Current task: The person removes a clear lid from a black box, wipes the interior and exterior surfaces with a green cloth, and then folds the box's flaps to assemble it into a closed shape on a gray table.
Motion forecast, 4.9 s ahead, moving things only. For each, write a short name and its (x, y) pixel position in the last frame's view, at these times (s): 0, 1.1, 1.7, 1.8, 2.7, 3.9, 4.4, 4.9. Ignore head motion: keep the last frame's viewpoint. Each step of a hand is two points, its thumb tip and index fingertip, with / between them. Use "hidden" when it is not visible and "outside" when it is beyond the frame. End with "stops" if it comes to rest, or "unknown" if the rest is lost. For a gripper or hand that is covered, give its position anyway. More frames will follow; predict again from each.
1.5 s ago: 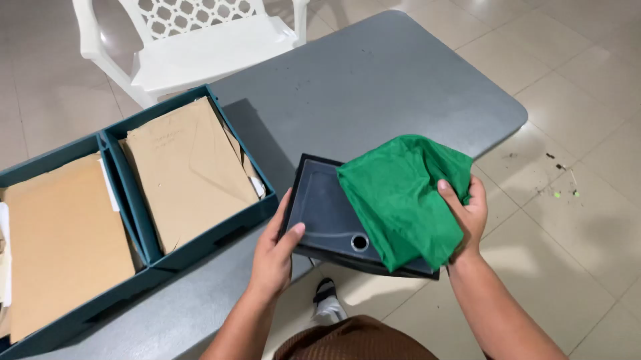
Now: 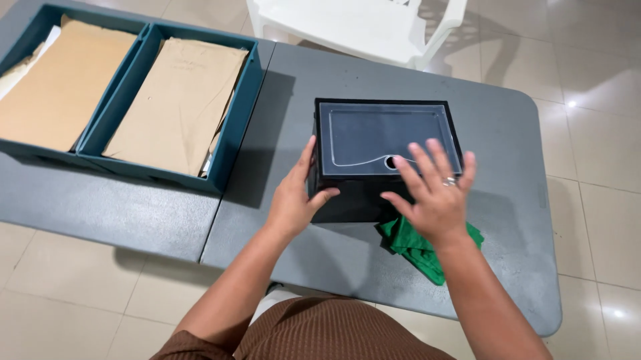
black foldable plastic box: (373, 185) (360, 203) (343, 212) (336, 208) (327, 219) (359, 205) (363, 204) (352, 187)
clear lid with black frame: (387, 139) (355, 167) (337, 171) (339, 156) (333, 180) (401, 145) (528, 183) (529, 193)
left hand: (337, 195)/(308, 136) (296, 199)/(290, 163) (302, 195)/(302, 174) (304, 192)/(308, 170) (310, 248)/(279, 160) (305, 235)/(286, 164) (310, 229)/(291, 167) (319, 153)/(304, 108)
right hand: (384, 191)/(399, 157) (285, 192)/(301, 163) (292, 169)/(309, 149) (296, 154)/(312, 140) (279, 163)/(289, 143) (454, 43)/(432, 62) (604, 120)/(587, 119) (541, 185)/(522, 185)

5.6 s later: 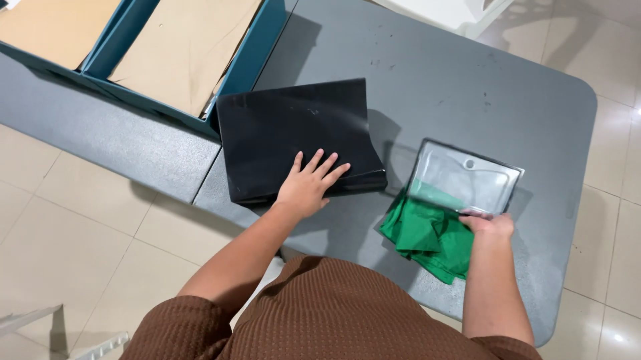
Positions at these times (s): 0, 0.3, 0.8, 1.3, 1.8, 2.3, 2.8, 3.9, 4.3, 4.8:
black foldable plastic box: (298, 142) (312, 143) (311, 140) (322, 145) (318, 120) (340, 147) (342, 150) (342, 155) (340, 148) (325, 147)
clear lid with black frame: (465, 180) (469, 144) stops
left hand: (326, 201)/(348, 165) (329, 200)/(354, 179) (254, 172)/(214, 154) (267, 195)/(249, 165) (287, 202)/(304, 184) (320, 185)/(308, 136) (322, 160)/(300, 126) (323, 171)/(325, 122) (325, 168)/(328, 104) (310, 121)/(302, 110)
right hand: (505, 210)/(490, 200) (488, 198)/(469, 193) (357, 209)/(359, 172) (359, 200)/(353, 169) (349, 222)/(343, 201) (372, 138)/(390, 77) (445, 108)/(436, 106) (401, 167)/(396, 109) (395, 165)/(395, 110) (383, 173)/(389, 118)

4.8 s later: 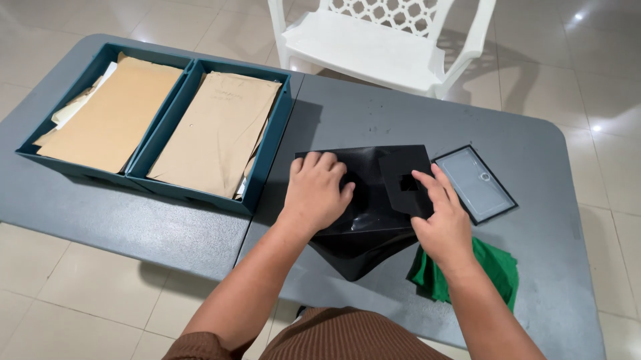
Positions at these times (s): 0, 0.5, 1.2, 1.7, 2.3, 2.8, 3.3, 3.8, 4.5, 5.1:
black foldable plastic box: (366, 205) (364, 208) (380, 205) (354, 209) (358, 221) (341, 238) (342, 241) (346, 223) (346, 215) (352, 217)
green cloth: (471, 272) (471, 272) (471, 272) (471, 272) (471, 272) (471, 272) (471, 272) (471, 272) (414, 249) (363, 217)
left hand: (350, 184)/(340, 176) (356, 218)/(343, 200) (272, 192)/(277, 141) (303, 238)/(265, 164) (295, 224)/(270, 151) (303, 217)/(274, 183) (341, 242)/(325, 211) (337, 230)/(333, 208) (333, 229)/(333, 209) (333, 234)/(336, 212)
right hand: (420, 219)/(417, 173) (421, 223)/(419, 175) (469, 197)/(462, 183) (408, 251)/(435, 184) (406, 228)/(403, 202) (401, 214)/(410, 202) (358, 254)/(373, 229) (366, 238)/(378, 213) (377, 265)/(378, 251) (341, 270)/(350, 228)

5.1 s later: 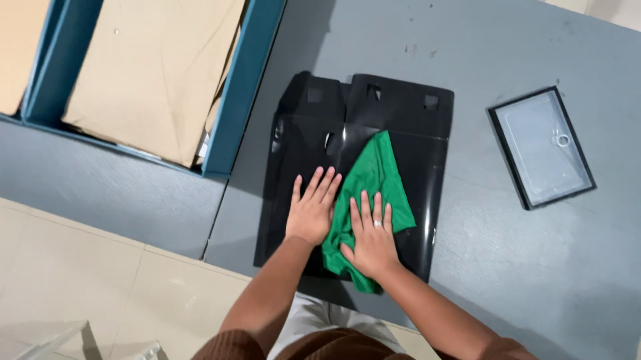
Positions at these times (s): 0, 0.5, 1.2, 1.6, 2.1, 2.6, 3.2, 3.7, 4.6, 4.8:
black foldable plastic box: (356, 180) (344, 163) (355, 167) (355, 165) (350, 166) (349, 167) (359, 179) (364, 178) (364, 167) (357, 158)
green cloth: (371, 205) (390, 114) (363, 170) (363, 131) (368, 228) (363, 141) (384, 145) (367, 205) (390, 244) (390, 237)
left hand: (331, 201)/(336, 172) (331, 193)/(329, 163) (331, 192)/(336, 165) (334, 187)/(339, 159) (331, 189)/(335, 160) (333, 185)/(332, 156) (342, 196)/(342, 157) (343, 201)/(344, 158) (345, 183)/(348, 153) (361, 209)/(365, 185)
right hand: (339, 243)/(352, 196) (361, 145)/(381, 104) (346, 192)/(354, 152) (347, 146)/(357, 116) (352, 236)/(368, 221) (348, 147)/(362, 128) (368, 142)/(382, 130) (352, 200)/(368, 188) (370, 249)/(381, 231) (367, 240)/(378, 225)

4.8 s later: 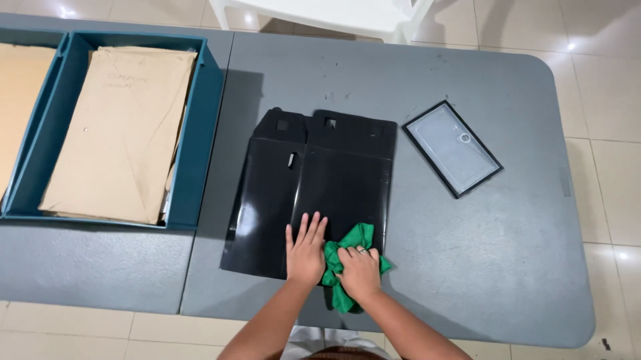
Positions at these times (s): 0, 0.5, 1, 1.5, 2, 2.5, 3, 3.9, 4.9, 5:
black foldable plastic box: (312, 198) (299, 201) (295, 200) (292, 199) (293, 199) (294, 196) (295, 198) (323, 195) (303, 173) (316, 178)
green cloth: (353, 264) (376, 179) (352, 225) (358, 184) (364, 179) (349, 203) (339, 144) (390, 243) (411, 202) (393, 203)
left hand: (324, 244)/(324, 221) (339, 255)/(314, 216) (340, 253)/(310, 214) (339, 252)/(309, 213) (341, 251)/(310, 212) (338, 252)/(314, 212) (341, 249)/(318, 209) (356, 268)/(343, 230) (221, 226)/(219, 194) (221, 231)/(220, 204)
right hand: (337, 275)/(343, 257) (360, 185)/(368, 169) (340, 240)/(342, 222) (344, 190)/(350, 175) (350, 185)/(356, 171) (334, 214)/(337, 197) (326, 155)/(331, 136) (390, 231)/(391, 225) (428, 184)/(410, 176) (411, 182)/(403, 173)

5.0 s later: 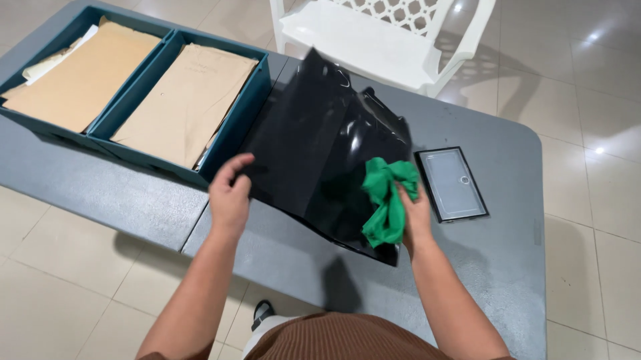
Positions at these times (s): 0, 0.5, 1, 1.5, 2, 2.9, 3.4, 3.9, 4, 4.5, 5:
black foldable plastic box: (329, 158) (343, 192) (348, 180) (343, 180) (344, 178) (346, 180) (352, 191) (349, 185) (348, 185) (351, 191) (353, 187)
green cloth: (388, 198) (354, 248) (334, 193) (324, 206) (336, 176) (332, 170) (296, 212) (324, 144) (325, 141) (293, 212) (323, 143)
left hand: (247, 179)/(251, 158) (299, 246)/(305, 223) (306, 241)/(309, 219) (303, 240)/(307, 218) (303, 239)/(307, 215) (304, 240)/(308, 214) (305, 243)/(306, 234) (303, 246)/(305, 217) (303, 244)/(305, 216) (306, 249)/(306, 234) (305, 244)/(310, 217)
right hand: (405, 181)/(400, 175) (348, 262)/(350, 240) (323, 196)/(324, 177) (319, 205)/(319, 187) (328, 172)/(334, 156) (325, 167)/(329, 156) (287, 215)/(286, 197) (318, 144)/(320, 130) (318, 142)/(320, 129) (286, 214)/(281, 202) (317, 142)/(319, 131)

